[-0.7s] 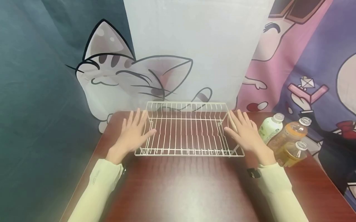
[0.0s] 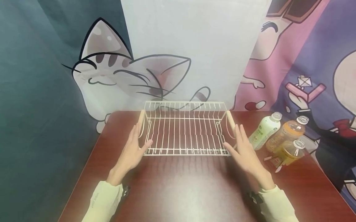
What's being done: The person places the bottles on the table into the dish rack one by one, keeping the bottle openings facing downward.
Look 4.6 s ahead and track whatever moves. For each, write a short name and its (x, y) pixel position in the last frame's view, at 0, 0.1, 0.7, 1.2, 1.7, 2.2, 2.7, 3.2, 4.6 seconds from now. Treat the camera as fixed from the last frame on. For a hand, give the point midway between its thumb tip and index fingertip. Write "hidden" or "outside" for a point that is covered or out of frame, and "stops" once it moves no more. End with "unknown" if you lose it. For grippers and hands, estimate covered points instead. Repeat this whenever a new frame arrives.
bottle with red and yellow label: (286, 155) (286, 155) (286, 155) (286, 155) (286, 155) (286, 155) (282, 155) (283, 153) (264, 139)
right hand: (231, 133) (231, 135) (231, 139) (255, 135) (309, 153) (279, 159) (281, 159) (283, 158) (268, 143)

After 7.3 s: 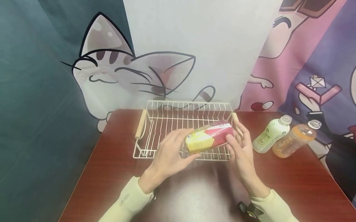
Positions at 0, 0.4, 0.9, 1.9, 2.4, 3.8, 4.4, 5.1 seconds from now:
bottle with red and yellow label: (207, 138) (206, 136) (201, 122) (161, 87) (155, 107) (158, 113) stops
left hand: (196, 143) (196, 143) (187, 139) (146, 141) (146, 142) unknown
right hand: (230, 128) (222, 128) (214, 107) (166, 67) (156, 88) (158, 97) stops

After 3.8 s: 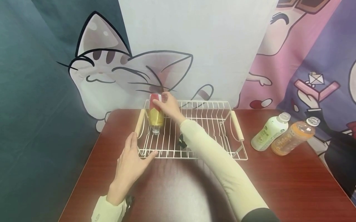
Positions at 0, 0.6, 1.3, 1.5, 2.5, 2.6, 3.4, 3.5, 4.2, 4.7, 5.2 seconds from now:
right hand: (156, 96) (158, 97) (158, 96) (159, 95) (220, 105) (230, 112) (254, 142) (262, 141) (280, 135) (272, 134) (272, 135)

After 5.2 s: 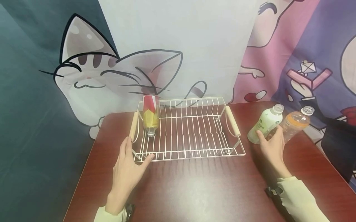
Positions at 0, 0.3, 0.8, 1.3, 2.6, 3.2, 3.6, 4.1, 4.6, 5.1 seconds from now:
pale green and white bottle: (265, 124) (265, 124) (266, 127) (272, 128) (251, 135) (239, 143) (227, 149) (220, 154) (220, 155) (212, 150)
left hand: (139, 145) (139, 145) (138, 145) (138, 144) (162, 144) (176, 150) (189, 155) (200, 157) (201, 159) (194, 155)
right hand: (268, 128) (268, 129) (269, 130) (274, 133) (260, 136) (246, 142) (235, 149) (226, 153) (224, 155) (231, 150)

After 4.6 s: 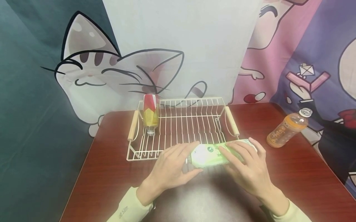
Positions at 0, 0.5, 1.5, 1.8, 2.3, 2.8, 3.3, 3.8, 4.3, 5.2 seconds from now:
pale green and white bottle: (220, 154) (212, 148) (210, 141) (210, 138) (212, 134) (210, 131) (206, 113) (194, 96) (187, 92) (168, 106)
left hand: (200, 158) (194, 153) (187, 151) (188, 150) (191, 155) (186, 154) (152, 146) (148, 148) (145, 146) (144, 145)
right hand: (223, 154) (231, 149) (223, 138) (222, 135) (222, 124) (218, 119) (213, 99) (197, 81) (187, 78) (169, 92)

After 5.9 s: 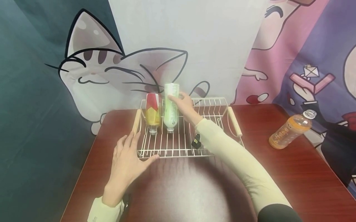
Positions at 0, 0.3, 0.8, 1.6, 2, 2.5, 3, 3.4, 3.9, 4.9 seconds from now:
right hand: (171, 95) (169, 95) (171, 96) (169, 98) (170, 97) (170, 98) (170, 97) (175, 94) (189, 94) (249, 135)

